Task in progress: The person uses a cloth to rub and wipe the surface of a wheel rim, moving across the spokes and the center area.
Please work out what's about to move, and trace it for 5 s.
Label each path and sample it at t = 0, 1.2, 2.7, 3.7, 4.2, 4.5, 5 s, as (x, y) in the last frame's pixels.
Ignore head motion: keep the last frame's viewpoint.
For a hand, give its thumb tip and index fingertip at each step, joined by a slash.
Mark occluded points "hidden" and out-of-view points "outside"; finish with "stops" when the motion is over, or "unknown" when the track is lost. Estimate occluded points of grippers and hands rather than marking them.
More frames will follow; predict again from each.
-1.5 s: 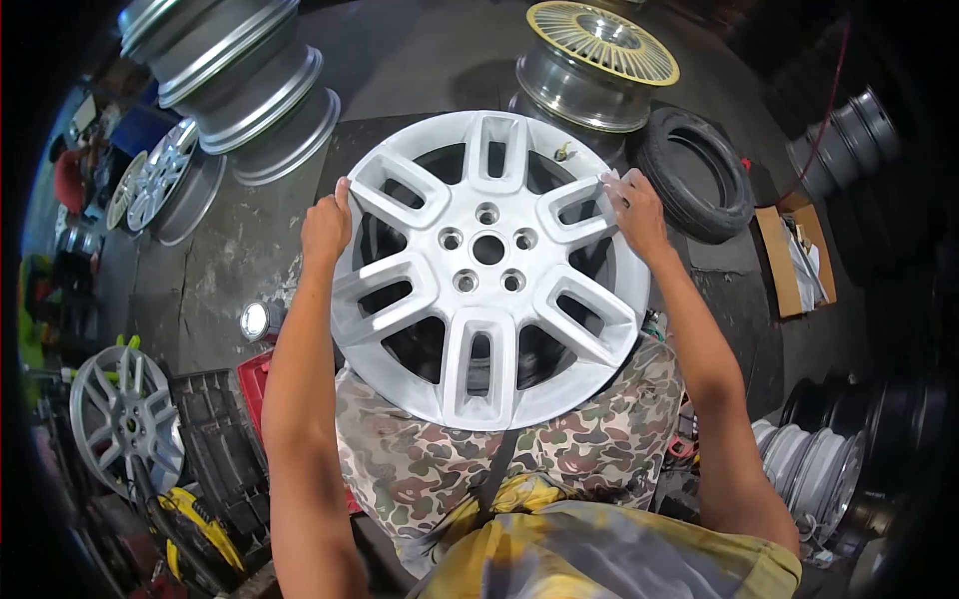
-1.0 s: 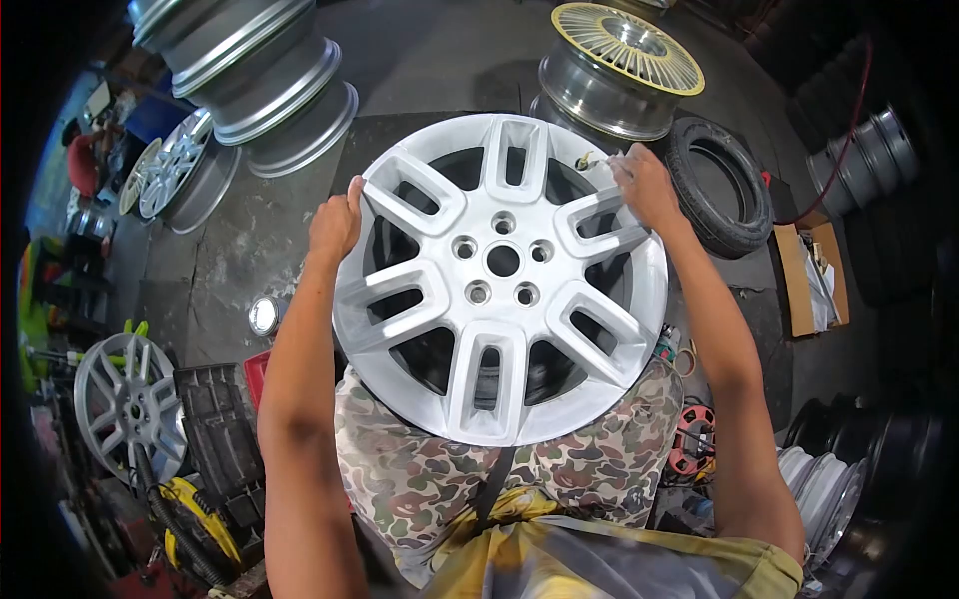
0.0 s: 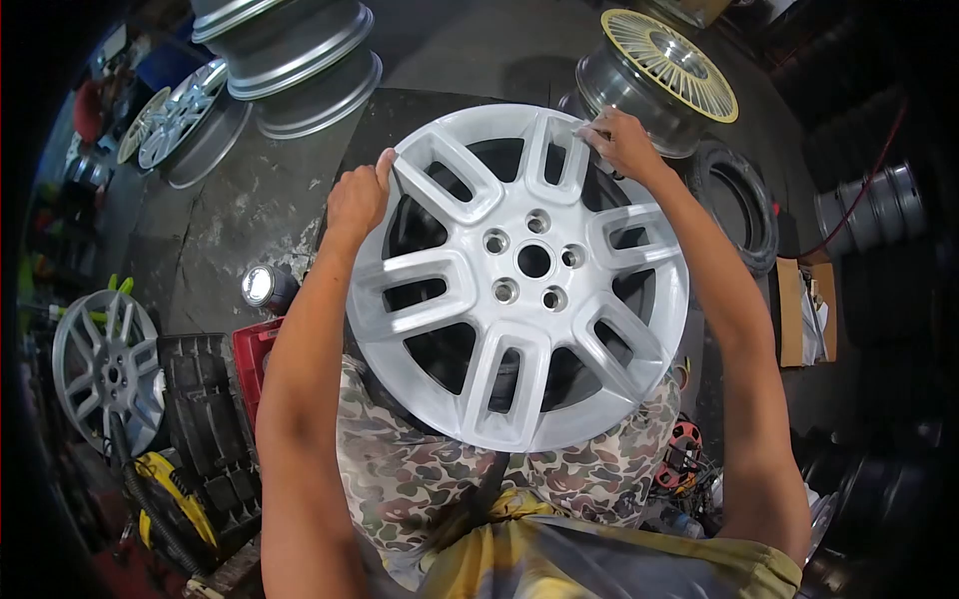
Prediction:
small whitish cloth: (586, 129) (571, 119) (582, 141) (579, 164) (618, 174) (577, 191) (570, 197)
right hand: (584, 134)/(589, 128) (563, 122)/(574, 119) (573, 135)/(592, 135) (570, 163)/(586, 156) (611, 168)/(619, 173) (576, 189)/(576, 167) (568, 202)/(573, 198)

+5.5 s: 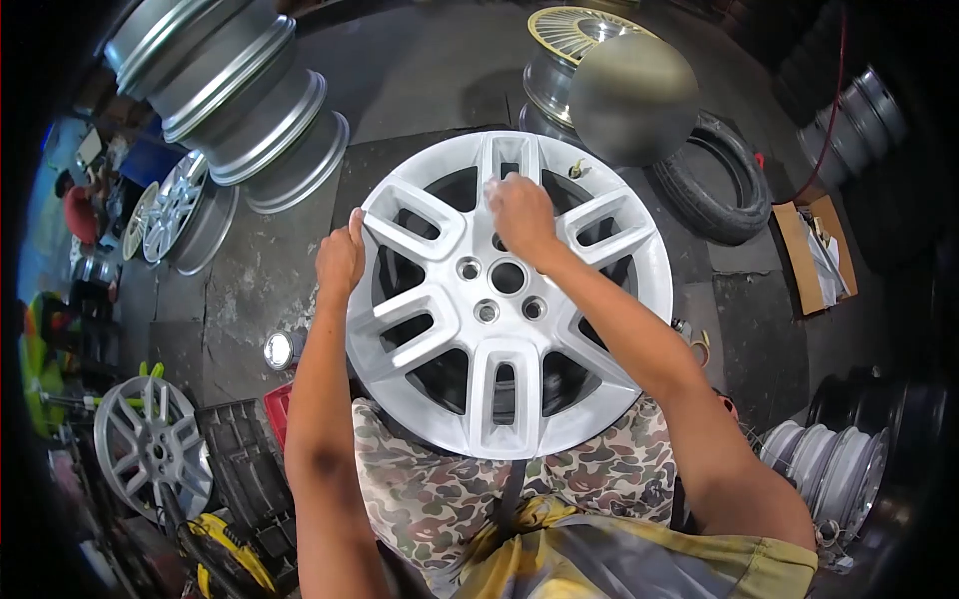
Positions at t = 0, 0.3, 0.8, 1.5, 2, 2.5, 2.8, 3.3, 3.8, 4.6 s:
small whitish cloth: (493, 192) (490, 148) (498, 158) (622, 304) (646, 315) (552, 424) (548, 427) (539, 471) (539, 478) (535, 270)
left hand: (357, 211)/(351, 240) (356, 211)/(351, 242) (356, 211)/(351, 239) (354, 209)/(349, 238) (331, 266)/(336, 284) (547, 438)/(540, 418) (537, 444)/(526, 424) (531, 479)/(524, 465) (530, 488)/(530, 474) (353, 249)/(339, 255)
right hand: (493, 196)/(494, 189) (490, 161)/(489, 157) (494, 167)/(500, 171) (626, 316)/(620, 299) (638, 316)/(640, 302) (555, 425)/(563, 415) (554, 440)/(546, 430) (550, 473)/(547, 470) (540, 491)/(542, 480) (533, 271)/(538, 265)

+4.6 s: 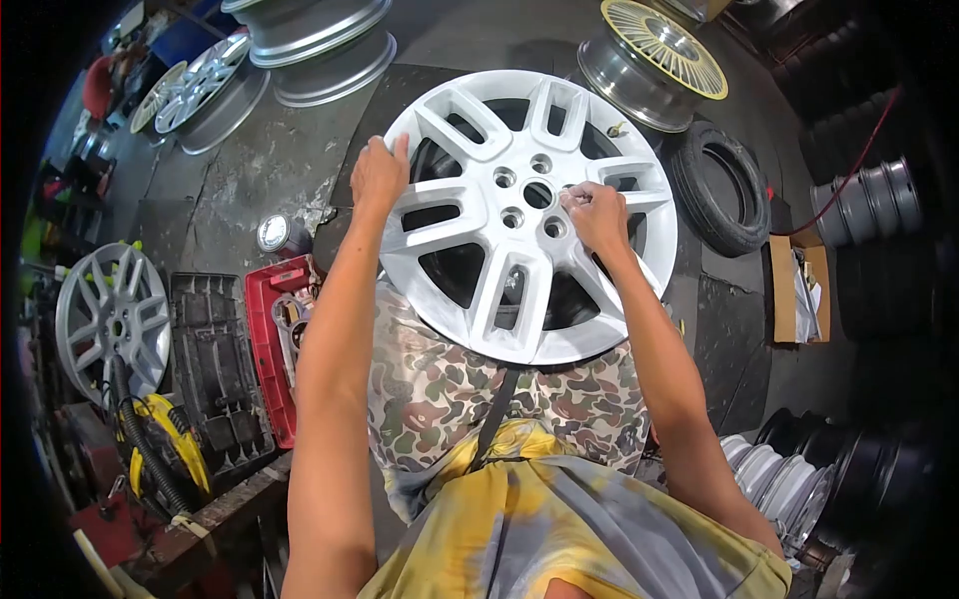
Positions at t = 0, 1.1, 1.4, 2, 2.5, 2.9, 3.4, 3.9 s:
small whitish cloth: (568, 198) (554, 186) (528, 173) (554, 189) (541, 204) (531, 194) (556, 190) (613, 241)
right hand: (566, 196)/(571, 194) (552, 186)/(560, 182) (532, 181)/(530, 172) (566, 203)/(564, 196) (539, 208)/(544, 209) (531, 199)/(535, 199) (556, 200)/(560, 196) (603, 239)/(610, 239)

